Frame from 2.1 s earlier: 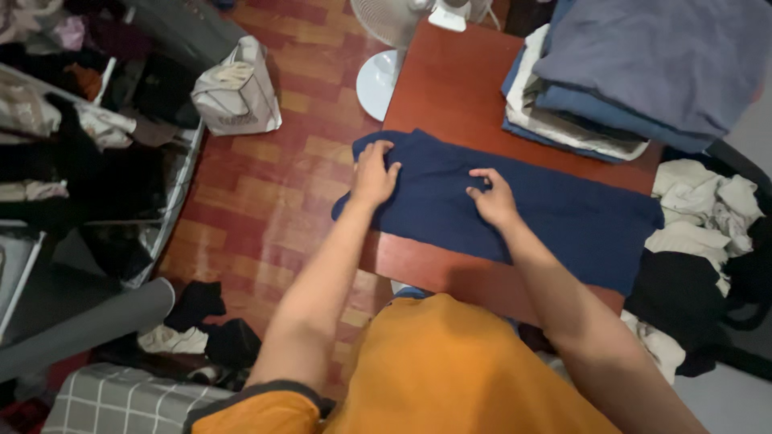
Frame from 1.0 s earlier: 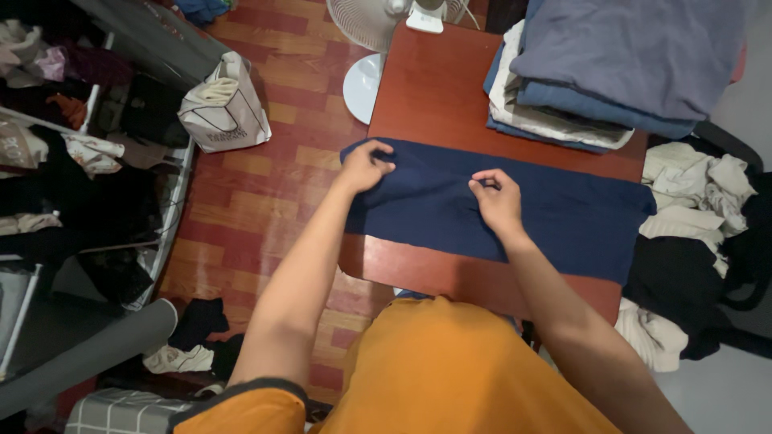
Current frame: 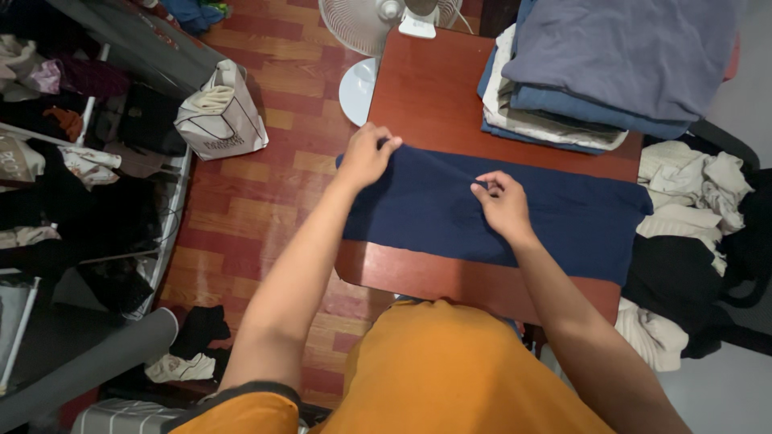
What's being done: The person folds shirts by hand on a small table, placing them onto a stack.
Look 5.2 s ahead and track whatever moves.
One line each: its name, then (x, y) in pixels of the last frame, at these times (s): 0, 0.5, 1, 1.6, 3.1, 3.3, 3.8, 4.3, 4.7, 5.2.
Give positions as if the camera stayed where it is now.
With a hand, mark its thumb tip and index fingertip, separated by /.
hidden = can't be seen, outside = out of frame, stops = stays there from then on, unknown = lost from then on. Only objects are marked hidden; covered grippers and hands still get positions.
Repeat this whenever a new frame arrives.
navy blue shirt: (492, 211) (486, 210) (490, 208) (487, 202) (479, 202) (468, 202) (479, 201) (499, 204) (503, 202) (491, 202)
left hand: (397, 140)/(389, 142) (390, 147)/(377, 150) (356, 169)/(347, 164) (337, 200)/(331, 201) (431, 236)/(416, 174) (426, 227)/(405, 172) (439, 206)/(419, 173) (570, 263)/(569, 253) (579, 268)/(579, 257) (617, 270)/(618, 262)
right hand: (474, 187)/(479, 182) (466, 188)/(477, 180) (458, 177)/(470, 165) (476, 190)/(479, 171) (494, 226)/(504, 215) (519, 223)/(529, 216) (603, 217)/(619, 216) (635, 228)/(638, 223) (642, 203)/(660, 202) (631, 227)/(638, 183)

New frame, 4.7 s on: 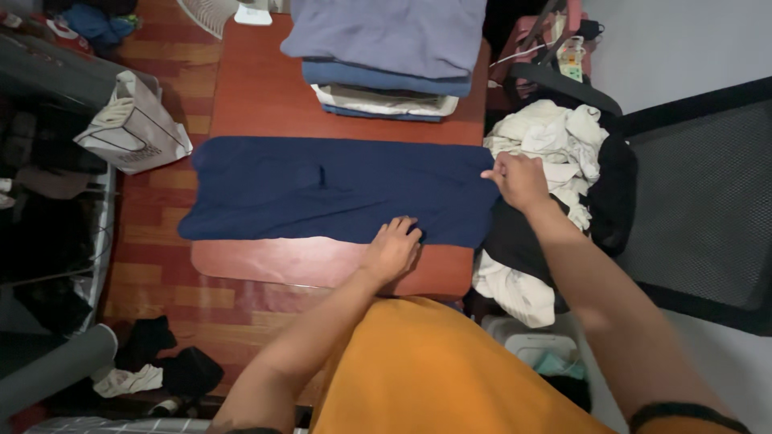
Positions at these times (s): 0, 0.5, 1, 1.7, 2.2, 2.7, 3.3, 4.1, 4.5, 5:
navy blue shirt: (344, 190) (346, 191) (350, 190) (347, 190) (361, 201) (309, 198) (286, 191) (303, 186) (314, 187) (316, 188)
left hand: (418, 246)/(419, 234) (470, 243)/(470, 235) (446, 231)/(457, 213) (434, 229)/(437, 215) (473, 244)/(470, 234) (398, 222)/(377, 192) (254, 209)/(245, 203) (238, 204)/(229, 197) (256, 193)/(248, 200) (260, 185)/(245, 192)
right hand: (482, 175)/(499, 171) (486, 199)/(493, 155) (479, 197)/(495, 172) (477, 210)/(479, 187) (521, 196)/(521, 174) (404, 152)/(411, 132) (247, 157)/(259, 143) (338, 235)/(335, 229) (343, 227)/(340, 220) (351, 225)/(348, 221)

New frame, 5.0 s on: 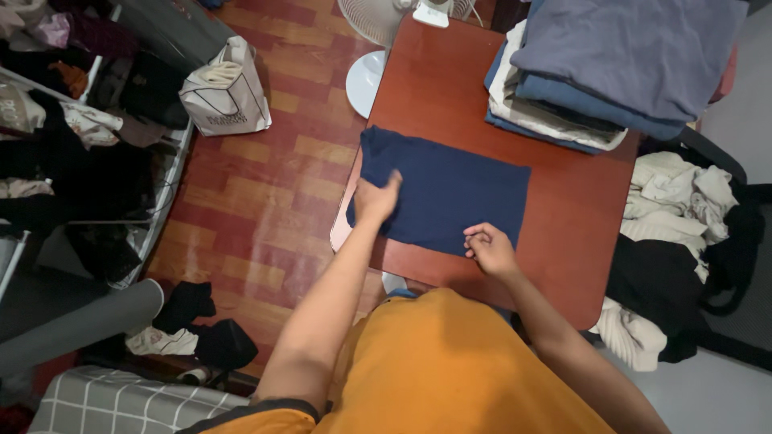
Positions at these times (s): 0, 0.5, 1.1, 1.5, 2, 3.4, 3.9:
navy blue shirt: (443, 194) (446, 196) (445, 198) (443, 199) (444, 202) (430, 189) (420, 189)
left hand: (390, 180)/(365, 182) (363, 199)/(356, 183) (372, 180)/(394, 157) (367, 180)/(384, 143) (381, 193)/(386, 160) (396, 191)/(387, 177) (380, 203)/(367, 196)
right hand: (471, 238)/(466, 234) (472, 239)/(467, 236) (474, 238)/(469, 237) (482, 240)/(478, 239) (505, 218)/(532, 211) (446, 205)/(443, 183) (451, 190)/(460, 160)

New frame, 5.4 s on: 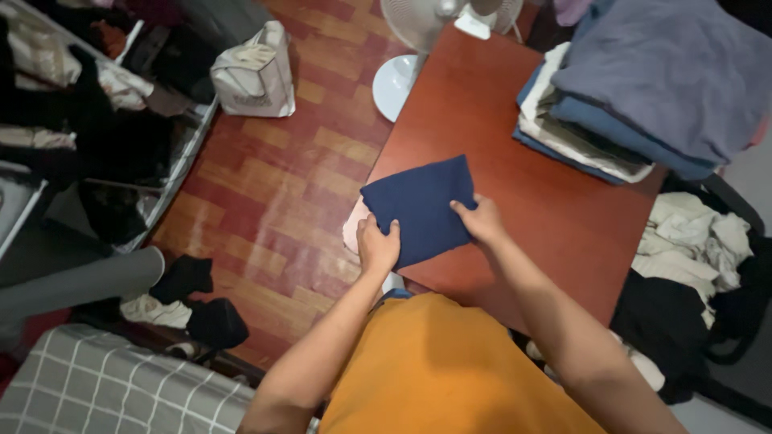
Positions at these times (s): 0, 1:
navy blue shirt: (422, 210) (715, 186)
left hand: (396, 220)/(378, 218) (683, 145)/(670, 130)
right hand: (454, 202)/(459, 199) (754, 216)/outside

